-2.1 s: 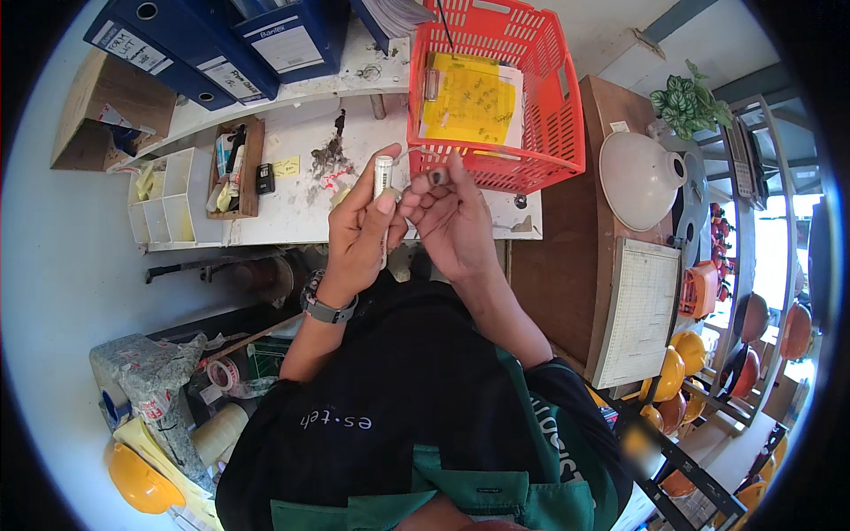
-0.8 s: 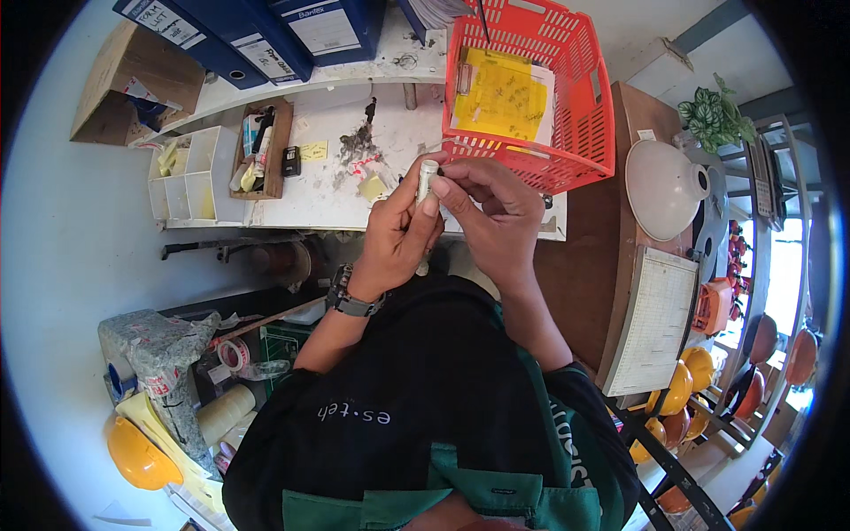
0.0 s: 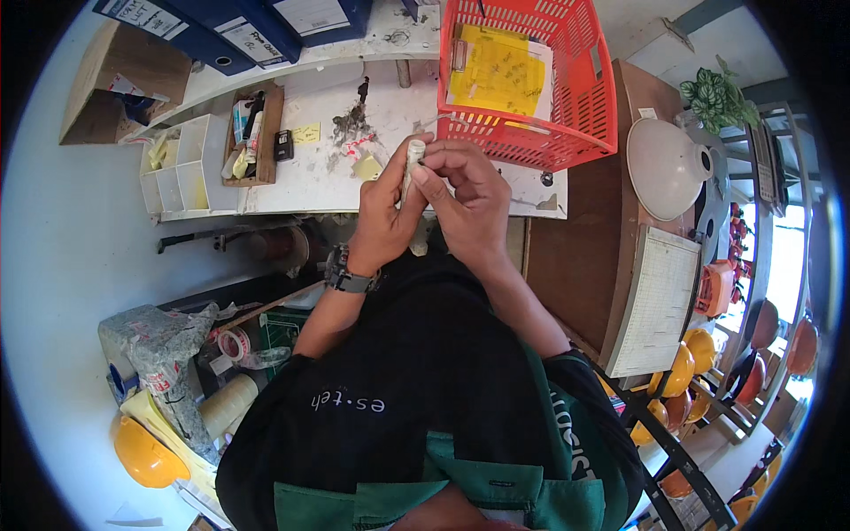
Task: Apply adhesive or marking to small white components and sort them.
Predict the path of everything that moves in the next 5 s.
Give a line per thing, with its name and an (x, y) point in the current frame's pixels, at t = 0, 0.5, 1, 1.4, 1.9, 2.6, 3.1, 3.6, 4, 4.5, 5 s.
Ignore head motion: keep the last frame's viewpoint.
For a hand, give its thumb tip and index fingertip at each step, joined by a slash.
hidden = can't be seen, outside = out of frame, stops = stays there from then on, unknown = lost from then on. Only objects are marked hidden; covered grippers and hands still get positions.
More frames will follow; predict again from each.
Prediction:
white marker barrel: (412, 167) (414, 171) (416, 169) (427, 168) (433, 167) (434, 165) (436, 168) (433, 165) (438, 166) (442, 170) (441, 174)
left hand: (426, 176)/(423, 130) (421, 182)/(424, 138) (427, 179)/(421, 129) (433, 181)/(429, 139) (439, 181)/(435, 138) (441, 181)/(437, 142) (441, 183)/(435, 141) (437, 177)/(444, 144) (445, 186)/(438, 141) stops
right hand: (416, 173)/(423, 158) (420, 175)/(430, 157) (427, 167)/(434, 154) (440, 166)/(445, 150) (446, 168)/(451, 153) (456, 163)/(458, 146) (452, 164)/(459, 148) (451, 170)/(462, 152) (451, 166)/(457, 153) (456, 169)/(462, 157) (451, 173)/(457, 163)

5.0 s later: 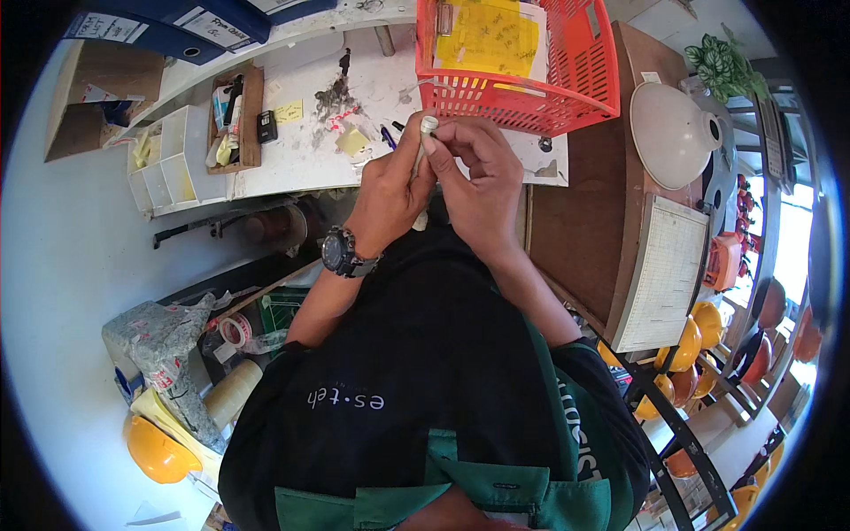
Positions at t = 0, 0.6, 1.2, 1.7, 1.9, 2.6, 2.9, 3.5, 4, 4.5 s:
white marker barrel: (424, 143) (422, 145) (415, 146) (417, 152) (421, 153) (431, 153) (434, 161) (442, 163) (438, 169) (443, 202)
thin metal blade: hidden hidden hidden hidden hidden hidden hidden hidden (456, 171) (500, 169)
left hand: (430, 158)/(422, 106) (431, 166)/(426, 116) (426, 167)/(416, 112) (427, 168)/(422, 117) (431, 171)/(426, 118) (431, 182)/(426, 122) (438, 181)/(440, 127) (447, 177)/(448, 162) (429, 172)/(434, 163) (435, 210)/(439, 200)
right hand: (434, 142)/(441, 130) (435, 144)/(442, 129) (428, 147)/(433, 134) (436, 152)/(442, 134) (445, 152)/(451, 131) (445, 153)/(458, 142) (447, 171)/(458, 156) (461, 154)/(469, 159) (466, 168)/(463, 180) (515, 143)/(515, 162)

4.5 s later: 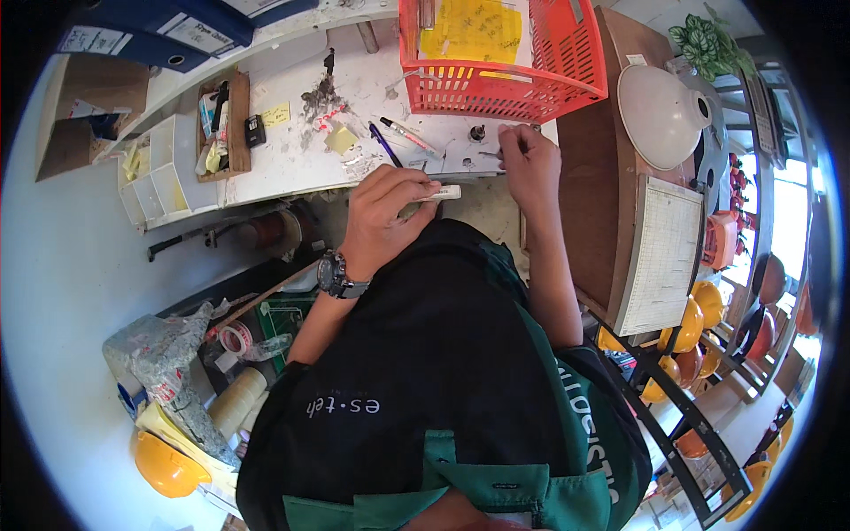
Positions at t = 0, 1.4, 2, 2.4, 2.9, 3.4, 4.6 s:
white marker barrel: (436, 194) (454, 173) (464, 240) (419, 305) (395, 157) (398, 159) (408, 154)
left hand: (428, 203)/(432, 191) (451, 189)/(446, 167) (465, 242)/(475, 268) (447, 291)/(446, 339) (393, 155)/(405, 167) (399, 157)/(409, 167) (410, 158)/(408, 153)
right hand: (505, 129)/(506, 148) (461, 146)/(465, 177) (474, 208)/(510, 217) (441, 287)/(480, 256) (453, 133)/(455, 143) (437, 144)/(448, 138) (460, 155)/(475, 137)

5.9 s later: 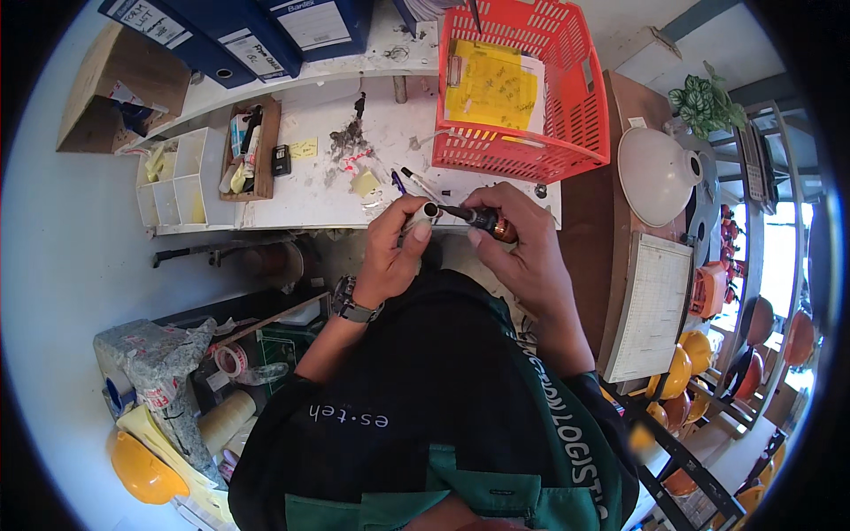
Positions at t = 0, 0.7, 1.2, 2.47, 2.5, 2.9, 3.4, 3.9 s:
white marker barrel: (421, 219) (441, 222) (471, 222) (468, 231) (468, 229) (444, 222) (435, 222) (434, 226)
small dark ink bottle with nozzle: (489, 222) (496, 224) (495, 223) (445, 237) (447, 235) (434, 226) (436, 226) hidden
left hand: (425, 224)/(429, 209) (448, 235)/(446, 212) (473, 235)/(475, 212) (469, 249)/(477, 218) (468, 247)/(476, 216) (446, 236)/(455, 211) (437, 233)/(447, 213) (438, 237)/(445, 211)
right hand: (470, 238)/(472, 204) (485, 233)/(485, 209) (505, 229)/(501, 208) (493, 247)/(473, 221) (493, 243)/(473, 220) (474, 238)/(463, 211) (462, 251)/(447, 213) (465, 247)/(452, 219)

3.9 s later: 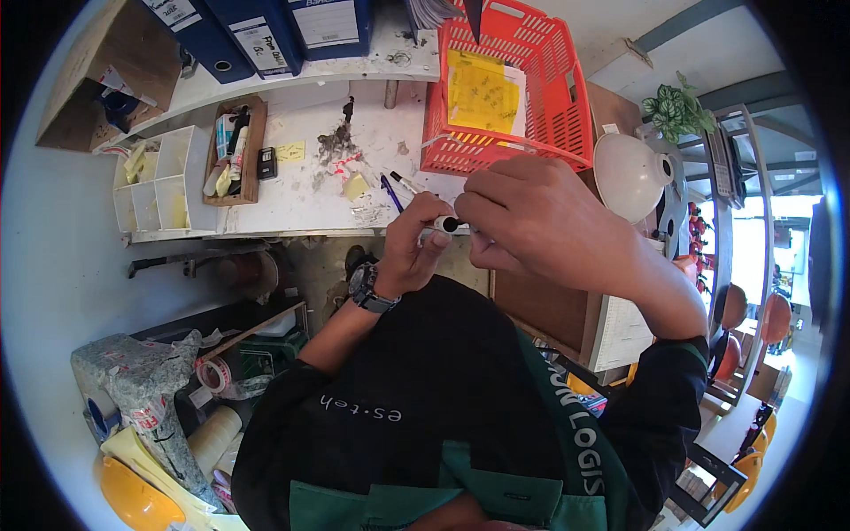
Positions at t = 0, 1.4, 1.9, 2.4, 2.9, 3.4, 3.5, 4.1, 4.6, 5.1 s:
white marker barrel: (441, 224) (440, 234) (449, 236) (463, 233) (478, 237) (483, 237) (483, 235) (481, 239) (479, 243) (477, 245)
left hand: (448, 235)/(450, 211) (455, 244)/(450, 215) (463, 248)/(457, 220) (470, 248)/(467, 218) (481, 253)/(485, 224) (488, 254)/(489, 224) stops
right hand: (485, 241)/(477, 214) (491, 248)/(472, 221) (493, 250)/(473, 224) (509, 263)/(490, 232) (519, 258)/(508, 231) (517, 260)/(511, 235) (518, 260)/(511, 236) (518, 262)/(511, 242) (519, 271)/(512, 238) (525, 279)/(515, 236)

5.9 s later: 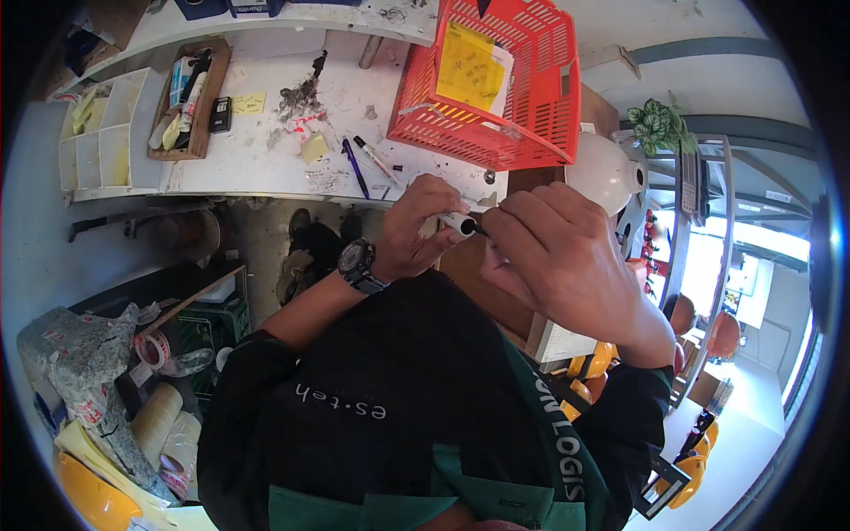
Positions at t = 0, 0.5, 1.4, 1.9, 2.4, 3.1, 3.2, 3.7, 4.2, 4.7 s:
white marker barrel: (457, 222) (454, 218) (453, 210) (451, 213) (454, 219) (451, 213) (451, 213) (411, 170) (376, 166) (374, 160)
small dark ink bottle with nozzle: (485, 232) (482, 229) (490, 224) (488, 229) (488, 234) (492, 230) (494, 229) (468, 184) (432, 165) (434, 164)
left hand: (462, 237)/(460, 206) (460, 232)/(457, 203) (461, 226)/(456, 196) (458, 228)/(452, 199) (459, 233)/(456, 204) (458, 229)/(453, 202) (456, 227)/(454, 200) (417, 180)/(414, 165) (385, 174)/(376, 160) (383, 167)/(372, 159)
right hand: (496, 268)/(502, 231) (502, 252)/(495, 224) (490, 243)/(502, 222) (492, 245)/(507, 226) (489, 253)/(500, 232) (492, 241)/(494, 220) (488, 241)/(499, 222) (456, 196)/(476, 161) (419, 170)/(441, 148) (398, 184)/(405, 173)

